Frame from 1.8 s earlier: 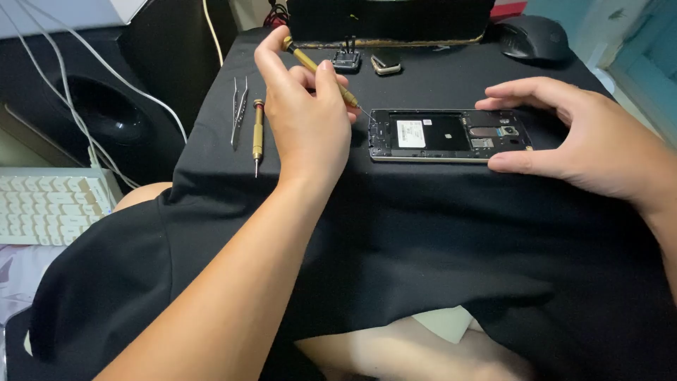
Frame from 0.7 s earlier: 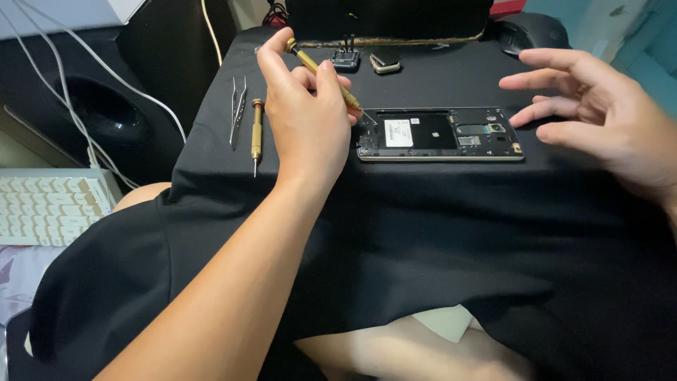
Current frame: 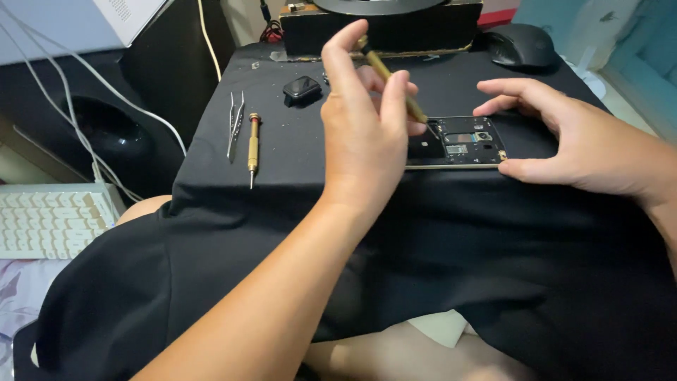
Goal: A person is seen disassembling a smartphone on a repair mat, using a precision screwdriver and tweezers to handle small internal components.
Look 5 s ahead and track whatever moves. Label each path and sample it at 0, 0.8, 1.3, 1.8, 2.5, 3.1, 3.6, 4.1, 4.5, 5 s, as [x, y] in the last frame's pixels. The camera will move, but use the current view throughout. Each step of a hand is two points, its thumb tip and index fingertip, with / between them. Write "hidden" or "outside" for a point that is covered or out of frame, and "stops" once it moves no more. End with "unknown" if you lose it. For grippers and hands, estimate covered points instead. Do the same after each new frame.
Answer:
brass precision screwdriver with gold cap: [394, 87] [494, 75] [536, 90] [522, 87] [544, 98] [530, 97] [528, 90] [370, 45] [381, 67] [378, 75]
opened smartphone: [432, 143] [391, 144] [383, 145] [383, 145] [392, 145] [386, 144] [379, 145] [428, 146] stops
gold smartwatch frame: [378, 78] [378, 78] [378, 78] [378, 78] [378, 78] [378, 78] [378, 78] [387, 87] [394, 93] [403, 112]
thin dark smartwatch screen: [378, 71] [378, 71] [378, 71] [378, 71] [378, 71] [378, 71] [378, 71] [387, 80] [393, 86] [403, 108]
left hand: [400, 76]/[365, 26] [507, 95]/[510, 12] [527, 106]/[579, 31] [505, 107]/[553, 29] [511, 112]/[590, 46] [535, 108]/[571, 39] [514, 107]/[563, 32] [389, 76]/[362, 51] [403, 100]/[375, 68] [408, 98]/[386, 98]
right hand: [507, 168]/[479, 88] [501, 168]/[480, 103] [497, 166]/[483, 118] [494, 161]/[505, 133] [503, 166]/[500, 135] [495, 160]/[483, 108] [490, 162]/[479, 111] [503, 147]/[479, 97] [501, 151]/[476, 103] [500, 152]/[477, 107]

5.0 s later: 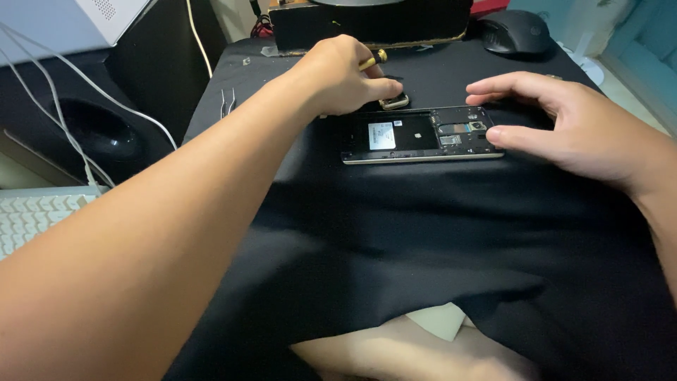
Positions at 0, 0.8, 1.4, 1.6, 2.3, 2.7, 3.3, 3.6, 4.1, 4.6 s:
brass precision screwdriver with gold cap: [367, 64] [352, 59] [356, 33] [310, 39] [324, 56] [379, 63] [383, 84] [385, 88] [278, 51] [294, 75]
gold smartwatch frame: [395, 102] [393, 95] [396, 96] [396, 96] [396, 96] [397, 92] [389, 87] [385, 85] [378, 81] [378, 81]
black smartwatch housing with flex cables: hidden hidden hidden [333, 65] [350, 88] hidden hidden hidden [345, 90] [345, 90]
thin dark smartwatch screen: [394, 96] [399, 134] [399, 134] [399, 134] [399, 134] [399, 134] [399, 134] [400, 136] [313, 92] [314, 103]
left hand: [399, 86]/[377, 87] [381, 101]/[374, 88] [377, 69]/[362, 59] [340, 77]/[310, 25] [354, 98]/[332, 48] [401, 101]/[381, 81] [402, 126]/[387, 114] [408, 137]/[389, 126] [314, 77]/[302, 87] [312, 103]/[314, 104]

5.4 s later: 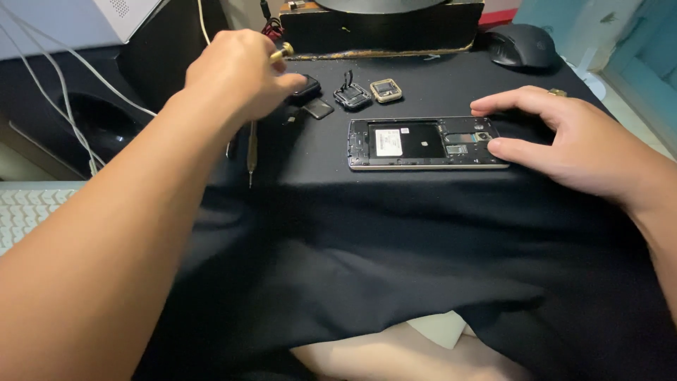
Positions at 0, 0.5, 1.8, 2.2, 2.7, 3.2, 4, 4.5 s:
brass precision screwdriver with gold cap: [276, 56] [290, 72] [408, 135] [418, 141] [428, 149] [417, 142] [252, 101] [343, 82]
opened smartphone: [427, 143] [427, 144] [431, 142] [444, 143] [444, 130] [438, 150] [436, 140] [434, 142]
black smartwatch body: [305, 88] [313, 97] [305, 134] stops
left hand: [301, 78]/[277, 77] [312, 109]/[303, 85] [414, 153]/[408, 180] [415, 150]/[425, 157] [416, 159]/[417, 165] [406, 150]/[419, 161] [216, 46]/[268, 90] [349, 104]/[316, 26]
right hand: [495, 145]/[473, 111] [494, 148]/[472, 114] [480, 169]/[465, 112] [474, 170]/[461, 116] [453, 174]/[482, 129] [476, 150]/[462, 136] [439, 182]/[457, 157] [438, 172]/[422, 117]

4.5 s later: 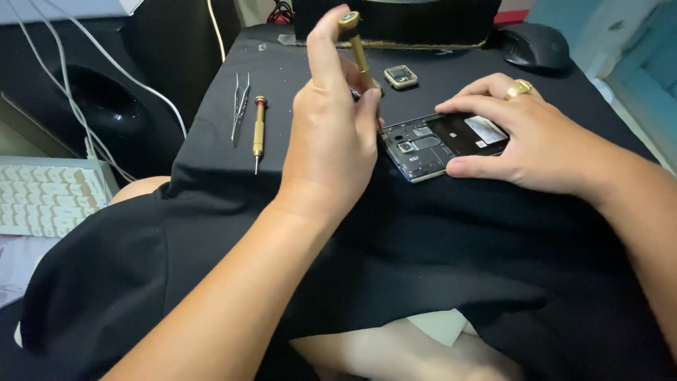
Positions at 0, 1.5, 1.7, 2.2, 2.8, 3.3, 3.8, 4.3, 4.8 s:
brass precision screwdriver with gold cap: [365, 72] [398, 63] [404, 68] [400, 61] [391, 69] [389, 68] [319, 29] [285, 17] [290, 11]
left hand: [369, 96]/[343, 11] [391, 94]/outside [404, 98]/[426, 3] [392, 84]/outside [399, 97]/outside [397, 100]/[397, 2] [341, 56]/[304, 10] [304, 42]/[294, 27] [272, 57]/[293, 58]
right hand: [452, 171]/[437, 113] [436, 175]/[427, 109] [435, 175]/[428, 107] [434, 172]/[428, 108] [435, 172]/[429, 107] [436, 172]/[429, 107] [435, 170]/[430, 108] [420, 162]/[426, 109] [423, 162]/[427, 110]

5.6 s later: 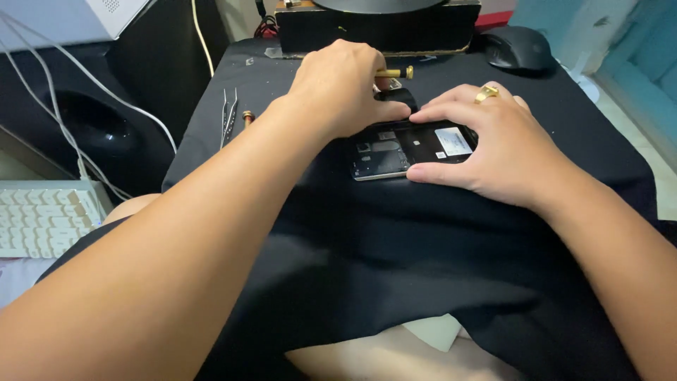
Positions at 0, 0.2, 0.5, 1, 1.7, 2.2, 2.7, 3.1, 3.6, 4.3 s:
brass precision screwdriver with gold cap: [387, 73] [347, 42] [266, 77] [284, 81] [294, 66] [309, 77] [354, 73] [355, 69] [337, 62] [328, 63]
left hand: [405, 111]/[375, 93] [350, 51]/[335, 77] [240, 28]/[275, 70] [302, 80]/[280, 58] [310, 75]/[264, 15] [325, 93]/[282, 24] [350, 93]/[360, 17] [356, 86]/[357, 16] [345, 79]/[335, 17] [343, 88]/outside

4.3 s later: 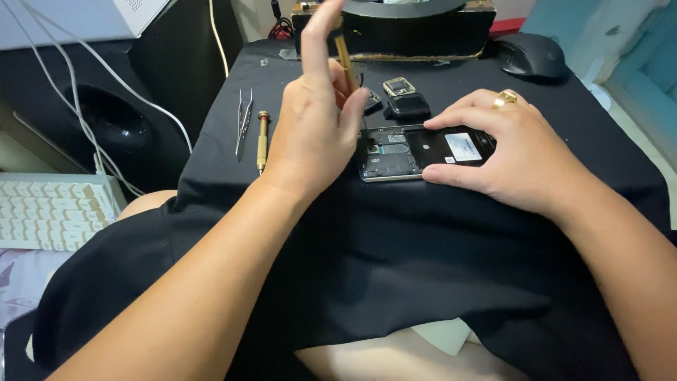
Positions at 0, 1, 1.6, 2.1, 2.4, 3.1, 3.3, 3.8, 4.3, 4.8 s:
brass precision screwdriver with gold cap: [348, 68] [260, 18] [364, 75] [387, 73] [412, 69] [413, 70] [411, 70] [408, 73] [355, 33] [270, 34]
left hand: [361, 93]/[334, 3] [285, 27]/[266, 26] [378, 94]/[350, 18] [396, 92]/[384, 11] [404, 91]/[429, 3] [412, 94]/[433, 10] [413, 92]/[427, 4] [406, 96]/[419, 6] [367, 59]/[346, 19] [281, 49]/[275, 40]

